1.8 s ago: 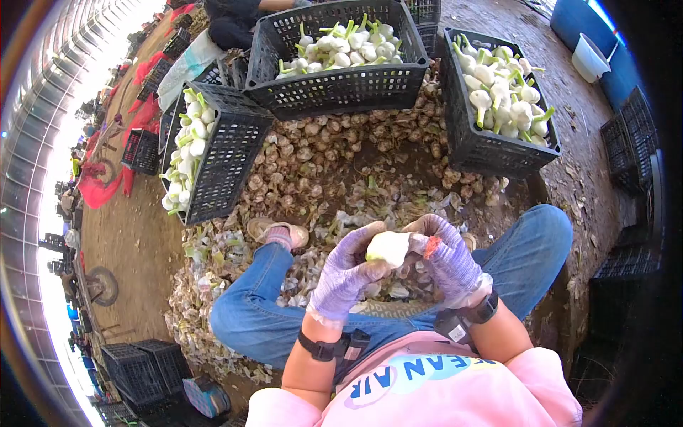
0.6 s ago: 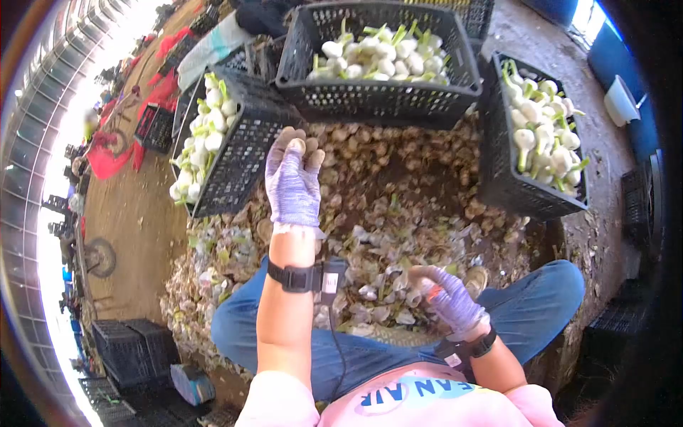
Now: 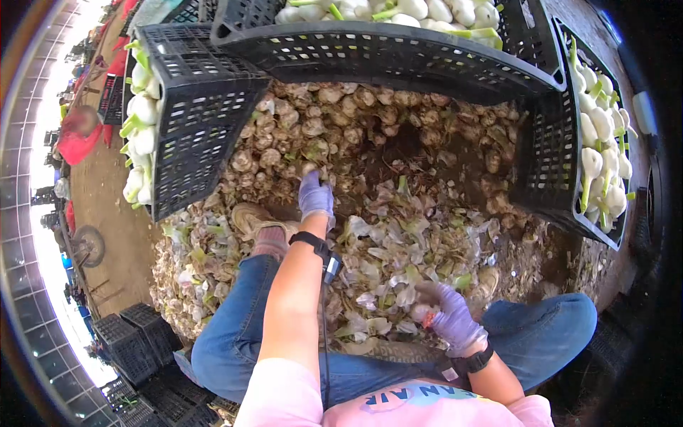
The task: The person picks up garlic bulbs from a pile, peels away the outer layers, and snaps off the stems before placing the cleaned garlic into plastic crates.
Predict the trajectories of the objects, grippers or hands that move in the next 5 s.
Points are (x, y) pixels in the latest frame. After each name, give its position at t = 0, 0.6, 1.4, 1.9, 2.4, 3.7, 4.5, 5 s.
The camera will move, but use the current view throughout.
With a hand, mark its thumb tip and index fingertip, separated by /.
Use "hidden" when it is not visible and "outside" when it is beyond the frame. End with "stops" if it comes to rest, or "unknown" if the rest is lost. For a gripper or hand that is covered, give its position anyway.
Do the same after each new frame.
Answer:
garlic bulb: (311, 170) (448, 360) (429, 422) (429, 395) (425, 422) outside (409, 385) (413, 354)
left hand: (329, 183)/(318, 175) (446, 386)/(454, 347) (425, 423)/(428, 413) (416, 403)/(423, 364) outside/(429, 393) outside/(397, 421) (388, 400)/(401, 365) (398, 358)/(401, 331)
right hand: (417, 311)/(419, 289) (467, 360)/(462, 341) outside/(449, 411) (437, 412)/(431, 397) (487, 415)/(474, 408) (501, 403)/(501, 400) outside (489, 387)/(489, 381)

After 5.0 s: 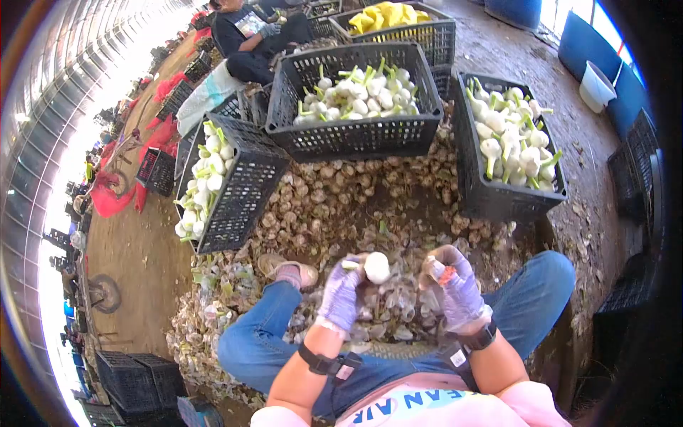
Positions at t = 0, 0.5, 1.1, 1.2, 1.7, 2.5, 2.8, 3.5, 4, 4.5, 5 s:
garlic bulb: hidden hidden (318, 236) (337, 226) (405, 260) (391, 294) (405, 286) (393, 295) stops
left hand: (363, 261)/(364, 252) (250, 216)/(248, 214) (315, 235)/(308, 226) (330, 225)/(320, 210) (416, 284)/(401, 246) (374, 280)/(398, 275) (406, 310)/(391, 270) (375, 289)/(387, 269) (393, 304)/(383, 271) (388, 303)/(389, 269) (385, 307)/(389, 272)
right hand: (430, 264)/(430, 264) (394, 284)/(397, 281) (390, 267)/(392, 259) (390, 261)/(393, 249) (422, 265)/(416, 254) (419, 301)/(412, 291) (422, 290)/(416, 269) (452, 288)/(417, 283) (445, 261)/(441, 247) (431, 280)/(424, 270) (430, 275)/(435, 255)

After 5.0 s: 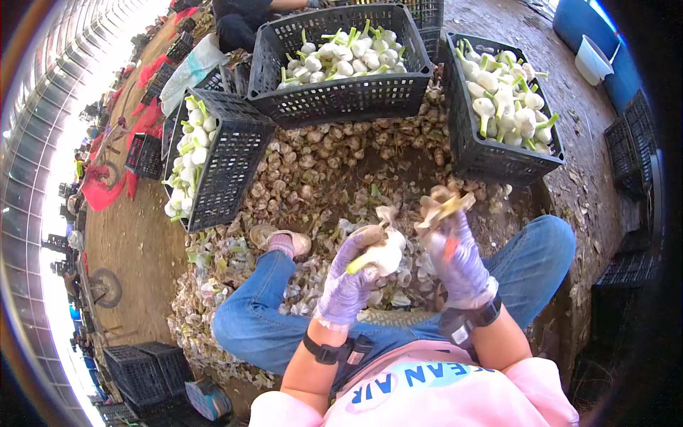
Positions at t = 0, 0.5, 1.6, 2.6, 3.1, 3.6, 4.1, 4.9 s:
garlic bulb: hidden hidden (305, 186) (396, 246) (395, 264) (392, 261) (386, 265) (387, 256)
left hand: (378, 270)/(380, 232) (379, 263)/(374, 239) (309, 188)/(304, 184) (397, 269)/(393, 227) (401, 291)/(389, 243) (400, 288)/(386, 241) (381, 270)/(386, 237) (389, 255)/(378, 233)
right hand: (424, 234)/(429, 213) (422, 242)/(423, 229) (394, 235)/(389, 236) (417, 235)/(413, 221) (417, 247)/(413, 234) (416, 247)/(409, 230) (416, 264)/(405, 250) (432, 253)/(409, 243)

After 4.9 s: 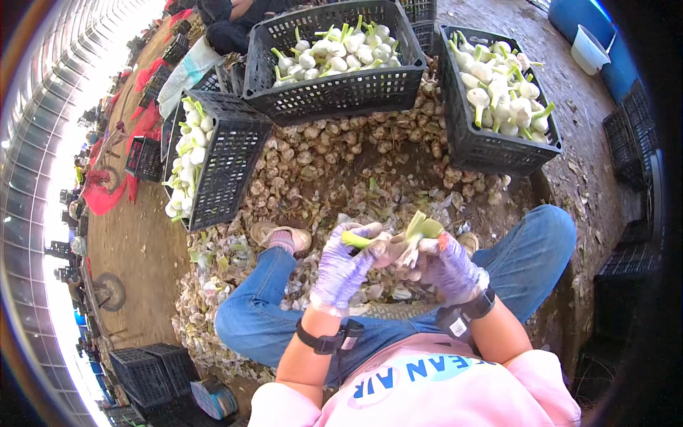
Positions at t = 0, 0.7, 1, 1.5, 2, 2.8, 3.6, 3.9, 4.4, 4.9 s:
garlic bulb: (382, 248) (349, 218) (369, 216) hidden hidden hidden hidden hidden hidden hidden
left hand: (384, 246)/(374, 225) (322, 219)/(337, 207) (354, 212)/(350, 214) (316, 145)/(313, 138) (355, 162)/(344, 153) (385, 247)/(377, 211) (378, 259)/(379, 222) (395, 267)/(376, 218) (360, 227)/(392, 230) (364, 236)/(379, 214)
right hand: (427, 243)/(404, 234) (399, 256)/(414, 202) (410, 199)/(414, 191) (396, 228)/(393, 225) (398, 222)/(392, 218) (399, 219)/(392, 208) (404, 240)/(393, 233) (398, 239)/(389, 234) (398, 243)/(396, 231) (413, 220)/(399, 218)

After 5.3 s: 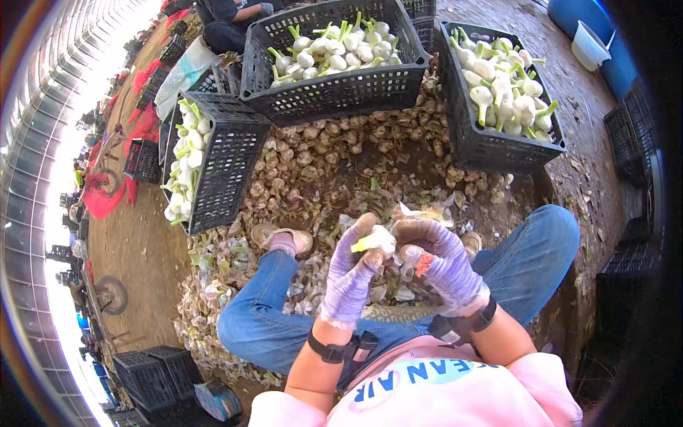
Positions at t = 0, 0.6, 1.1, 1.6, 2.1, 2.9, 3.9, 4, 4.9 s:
garlic bulb: (380, 241) (390, 246) (387, 251) (378, 258) (375, 266) (372, 229) hidden hidden hidden
garlic bulb: hidden hidden hidden hidden hidden hidden (310, 166) (324, 167) (380, 250)
left hand: (378, 255)/(370, 222) (387, 260)/(381, 233) (373, 261)/(379, 233) (376, 274)/(389, 253) (376, 280)/(365, 237) (364, 243)/(359, 228) (315, 177)/(310, 165) (325, 164)/(323, 160) (393, 269)/(357, 219)
right hand: (409, 249)/(401, 230) (396, 259)/(399, 243) (400, 257)/(402, 240) (398, 267)/(398, 259) (429, 225)/(427, 215) (423, 200)/(419, 203) (397, 203)/(394, 202) (396, 196)/(393, 194) (412, 229)/(405, 212)

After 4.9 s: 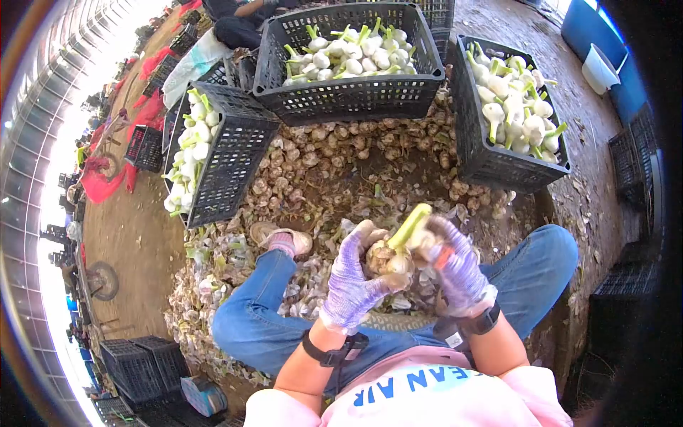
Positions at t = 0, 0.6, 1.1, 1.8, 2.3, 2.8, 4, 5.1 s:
garlic bulb: (388, 259) (387, 276) (386, 273) (368, 232) (388, 245) (406, 212) hidden hidden
garlic bulb: hidden hidden hidden hidden hidden hidden (280, 182) (392, 252)
left hand: (401, 280)/(367, 227) (363, 266)/(374, 239) (386, 277)/(386, 252) (341, 247)/(342, 225) (362, 246)/(373, 232) (387, 209)/(386, 200) (292, 186)/(280, 179) (415, 281)/(383, 234)
right hand: (422, 241)/(416, 223) (412, 272)/(406, 260) (457, 241)/(412, 247) (427, 265)/(446, 216) (462, 207)/(460, 187) (445, 213)/(446, 209) (393, 250)/(390, 248) (413, 240)/(404, 231)

